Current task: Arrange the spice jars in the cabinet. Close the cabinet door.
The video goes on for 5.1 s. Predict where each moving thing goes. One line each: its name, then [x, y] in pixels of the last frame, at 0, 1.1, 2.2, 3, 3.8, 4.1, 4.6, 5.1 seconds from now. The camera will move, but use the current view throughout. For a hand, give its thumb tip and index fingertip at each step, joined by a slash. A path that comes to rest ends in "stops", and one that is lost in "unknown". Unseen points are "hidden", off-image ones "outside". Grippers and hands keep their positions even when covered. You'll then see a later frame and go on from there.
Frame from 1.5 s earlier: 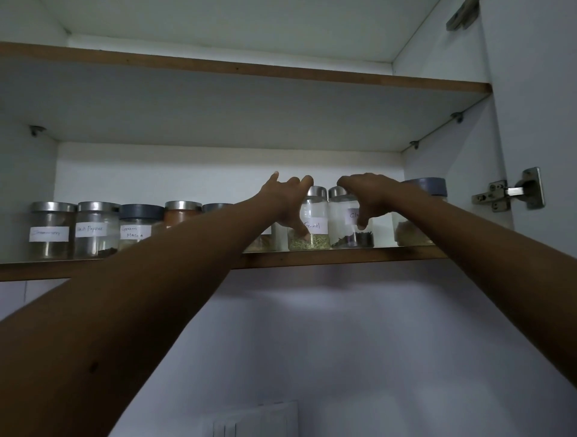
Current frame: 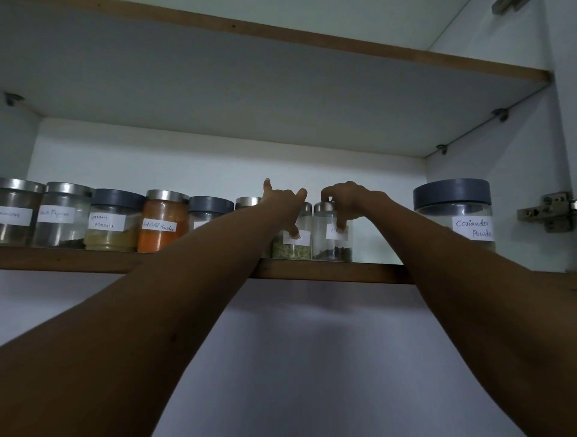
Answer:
grey-lidded coriander powder jar: [456, 223] [456, 223] [458, 224] [389, 235] [373, 236] [386, 234] stops
left hand: [300, 235]/[297, 196] [367, 268]/[342, 258] [367, 282]/[331, 253] [368, 283]/[309, 259] [367, 282]/[307, 261] [358, 278]/[310, 257] [353, 304]/[318, 248] [327, 342]/[315, 250]
right hand: [338, 231]/[325, 205] [347, 190]/[341, 180] [463, 234]/[450, 199] [388, 242]/[384, 218] [373, 244]/[372, 220] [395, 207]/[394, 196] [548, 201]/[539, 207] unknown

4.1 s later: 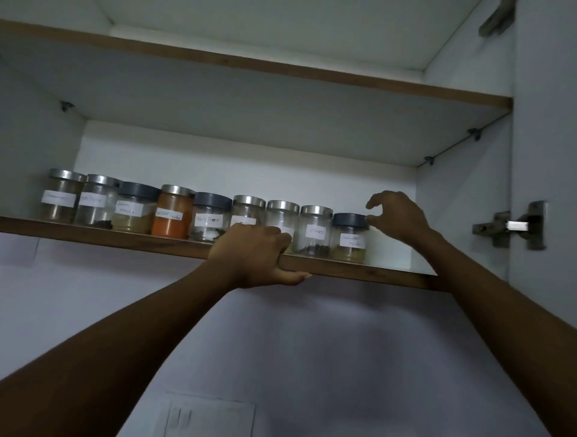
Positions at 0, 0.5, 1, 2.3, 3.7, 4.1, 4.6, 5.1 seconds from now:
wooden cabinet door with a white scuff mark: [546, 153] [546, 153] [546, 153] hidden hidden outside outside [385, 32]
left hand: [307, 270]/[275, 250] [299, 290]/[281, 243] [271, 315]/[273, 244] unknown
right hand: [366, 213]/[368, 203] [452, 220]/[451, 224] unknown

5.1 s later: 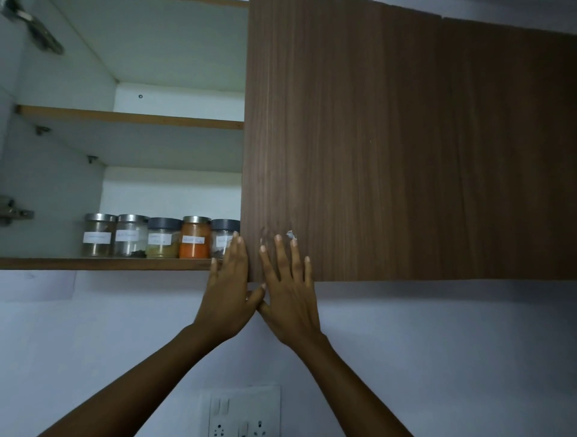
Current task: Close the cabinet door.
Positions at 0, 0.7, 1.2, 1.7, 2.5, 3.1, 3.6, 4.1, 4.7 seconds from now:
wooden cabinet door with a white scuff mark: [352, 144] [353, 150] [343, 153] stops
plain wooden cabinet door: [9, 63] [9, 63] [9, 63] [9, 63] [9, 63] outside outside outside [19, 87]
left hand: [268, 281]/[241, 235] [262, 294]/[242, 258] [255, 323]/[239, 277] [212, 336]/[211, 314] unknown
right hand: [250, 286]/[268, 245] [249, 299]/[267, 251] [248, 317]/[258, 250] [209, 304]/[207, 285] unknown

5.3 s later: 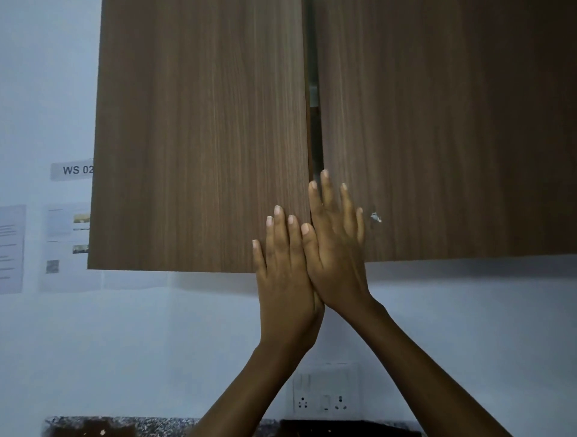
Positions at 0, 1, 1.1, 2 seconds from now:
plain wooden cabinet door: [203, 126] [209, 141] [209, 143] [210, 148]
left hand: [319, 262]/[292, 220] [330, 272]/[309, 236] [329, 274]/[309, 238] [319, 313]/[312, 260]
right hand: [306, 218]/[314, 180] [326, 245]/[331, 218] [325, 247]/[327, 224] [311, 297]/[329, 253]

